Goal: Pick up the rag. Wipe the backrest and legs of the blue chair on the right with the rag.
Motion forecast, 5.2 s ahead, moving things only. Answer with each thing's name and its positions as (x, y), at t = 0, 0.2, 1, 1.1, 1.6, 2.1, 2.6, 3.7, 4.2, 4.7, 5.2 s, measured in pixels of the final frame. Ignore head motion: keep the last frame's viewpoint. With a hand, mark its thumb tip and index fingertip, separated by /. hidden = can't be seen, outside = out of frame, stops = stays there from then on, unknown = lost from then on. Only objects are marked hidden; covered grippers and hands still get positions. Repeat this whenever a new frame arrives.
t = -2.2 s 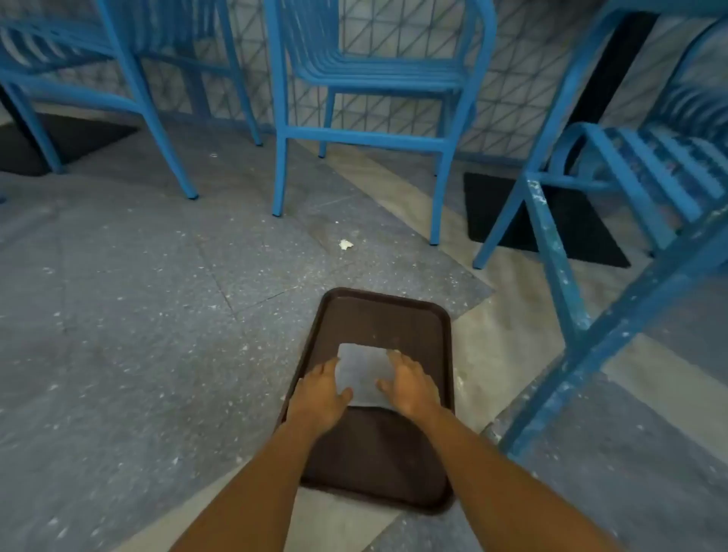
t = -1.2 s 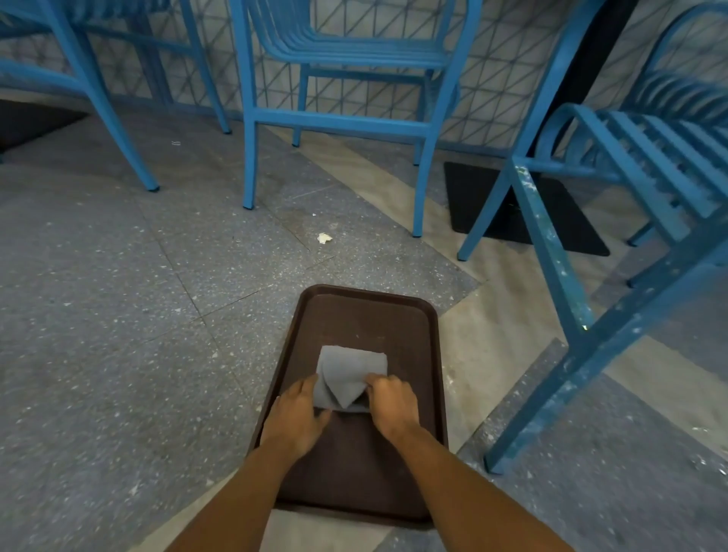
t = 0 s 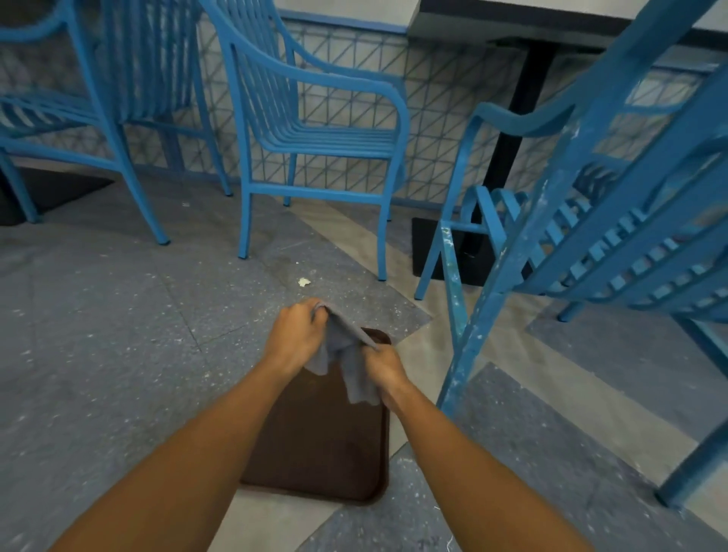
gray rag: (345, 353) (358, 336) (420, 297) (446, 288) (482, 222) (564, 242) (624, 175) (567, 146) (536, 203) (577, 148) (606, 154)
left hand: (318, 305)/(319, 320) (341, 312)/(339, 334) (418, 266)/(424, 297) (449, 259)/(448, 291) (493, 145)/(484, 150) outside outside/(675, 19) outside/(635, 31) (610, 3)/(631, 28) (602, 12)/(628, 32) (593, 20)/(622, 38)
right hand: (364, 349)/(351, 355) (369, 322)/(359, 320) (425, 279)/(410, 291) (444, 268)/(430, 279) (501, 198)/(455, 203) (609, 222)/(625, 195) (631, 161)/(683, 134) (556, 149)/(608, 112) (545, 198)/(554, 178) (570, 157)/(583, 127) (543, 163)/(545, 146)

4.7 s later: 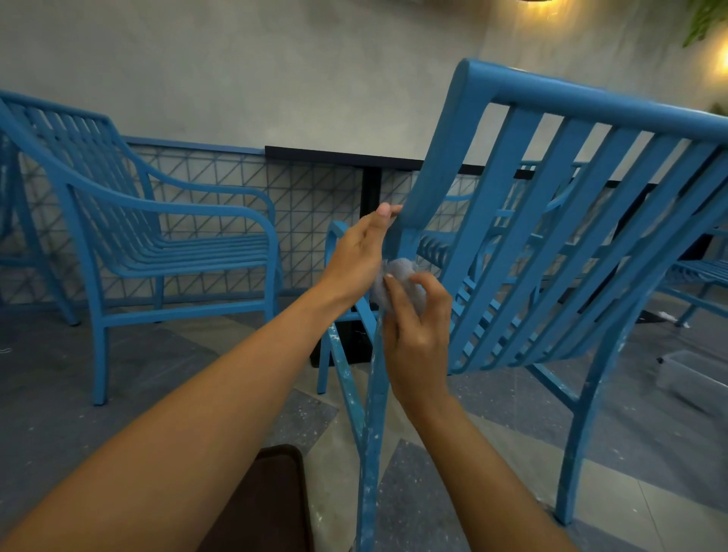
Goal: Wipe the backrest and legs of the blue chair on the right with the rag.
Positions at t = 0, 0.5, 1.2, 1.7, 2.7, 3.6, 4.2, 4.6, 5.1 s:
gray rag: (398, 285) (420, 279) (415, 312) (421, 309) (387, 359) (383, 317) (397, 341) (389, 362) (404, 334)
left hand: (383, 205)/(406, 208) (380, 208)/(403, 212) (381, 211)/(400, 212) (378, 214)/(398, 215) (373, 247)/(390, 245) (356, 271)/(387, 283) (364, 274)/(385, 277) (367, 262)/(396, 268) (366, 264)/(393, 271)
right hand: (394, 295)/(396, 273) (380, 293)/(379, 277) (393, 341)/(386, 332) (435, 296)/(448, 278) (397, 345)/(391, 345) (385, 325)/(384, 307) (383, 369)/(376, 351) (387, 394)/(374, 373) (394, 353)/(394, 336)

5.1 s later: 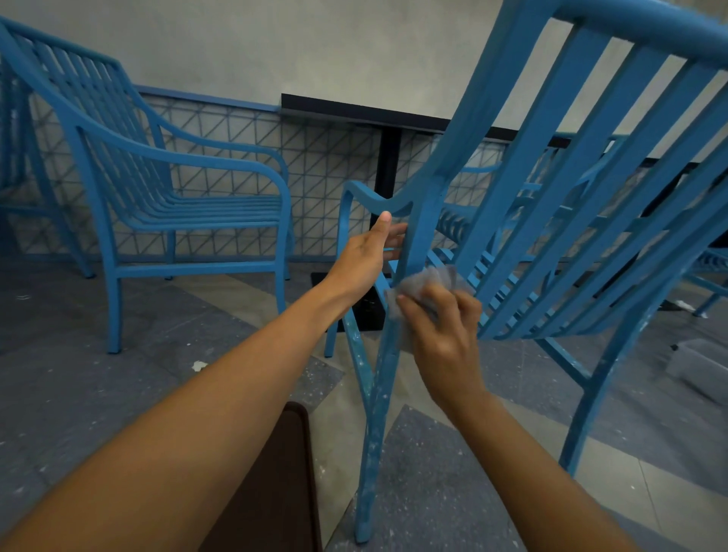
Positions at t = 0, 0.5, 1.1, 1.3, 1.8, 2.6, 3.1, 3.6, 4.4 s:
gray rag: (423, 291) (414, 310) (407, 314) (412, 277) (398, 302) (406, 320) (410, 253) (428, 320) (396, 411)
right hand: (411, 311)/(412, 293) (385, 354)/(384, 338) (407, 323)/(407, 304) (408, 286)/(410, 266) (412, 294)/(414, 276) (418, 313)/(418, 291) (391, 284)/(386, 272) (385, 347)/(388, 342) (397, 394)/(390, 398)

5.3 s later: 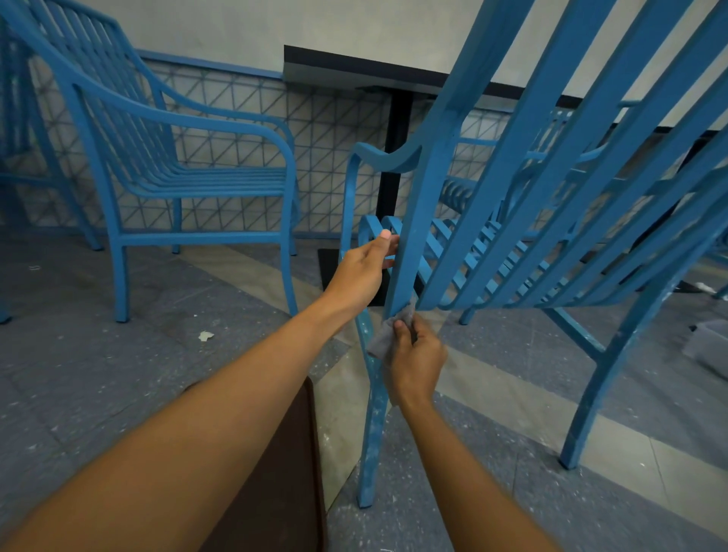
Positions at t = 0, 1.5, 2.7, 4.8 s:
gray rag: (391, 337) hidden (379, 362) (391, 391)
left hand: (387, 229)/(407, 237) (389, 234)/(409, 238) (388, 240)/(406, 238) (388, 271)/(398, 266)
right hand: (400, 319)/(392, 321) (378, 366)/(381, 354) (380, 359)/(405, 331) (410, 407)/(392, 381)

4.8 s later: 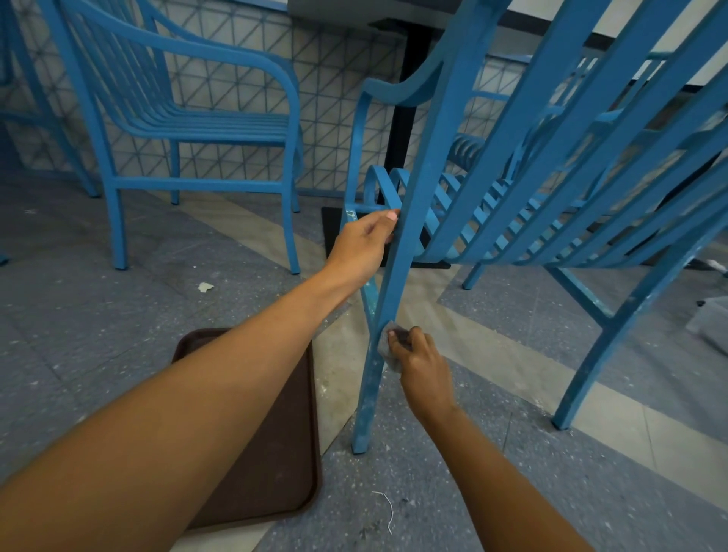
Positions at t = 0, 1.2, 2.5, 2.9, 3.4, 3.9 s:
gray rag: (391, 343) (378, 347) (379, 376) (388, 406) (362, 353) (360, 375)
left hand: (395, 212)/(407, 209) (390, 222)/(403, 217) (405, 207)/(410, 198) (403, 220)/(404, 203) (405, 269)/(398, 248) (399, 264)/(395, 249)
right hand: (410, 359)/(392, 333) (385, 382)/(373, 352) (395, 367)/(379, 368) (400, 396)/(388, 396) (371, 380)/(366, 344) (375, 400)/(366, 369)

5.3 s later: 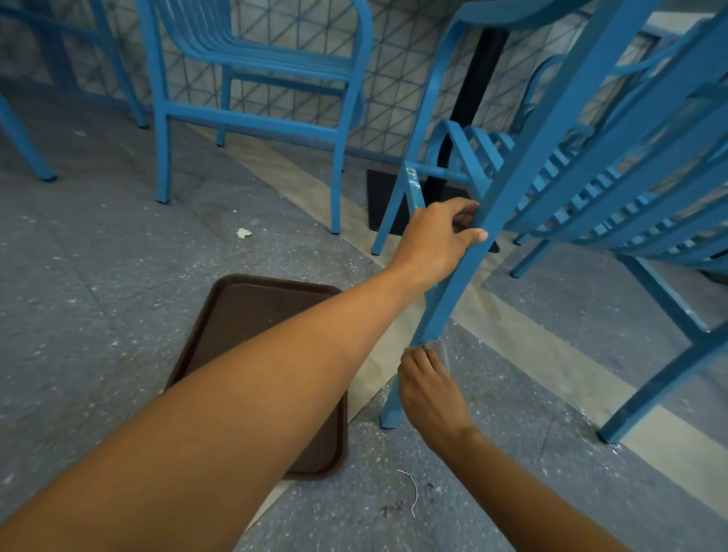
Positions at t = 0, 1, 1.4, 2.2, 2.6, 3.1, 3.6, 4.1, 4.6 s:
gray rag: (432, 351) (423, 369) (447, 362) (424, 367) (421, 356) (417, 342) (456, 377) (419, 389) (413, 407)
left hand: (483, 231)/(476, 203) (476, 253)/(471, 232) (476, 252)/(471, 230) (475, 251)/(469, 228) (475, 252)/(468, 228) (474, 251)/(467, 222) (473, 265)/(464, 238) (471, 262)/(463, 241) (468, 267)/(456, 239)
right hand: (419, 393)/(421, 371) (432, 359)/(428, 346) (457, 364)/(458, 348) (426, 365)/(430, 371) unknown

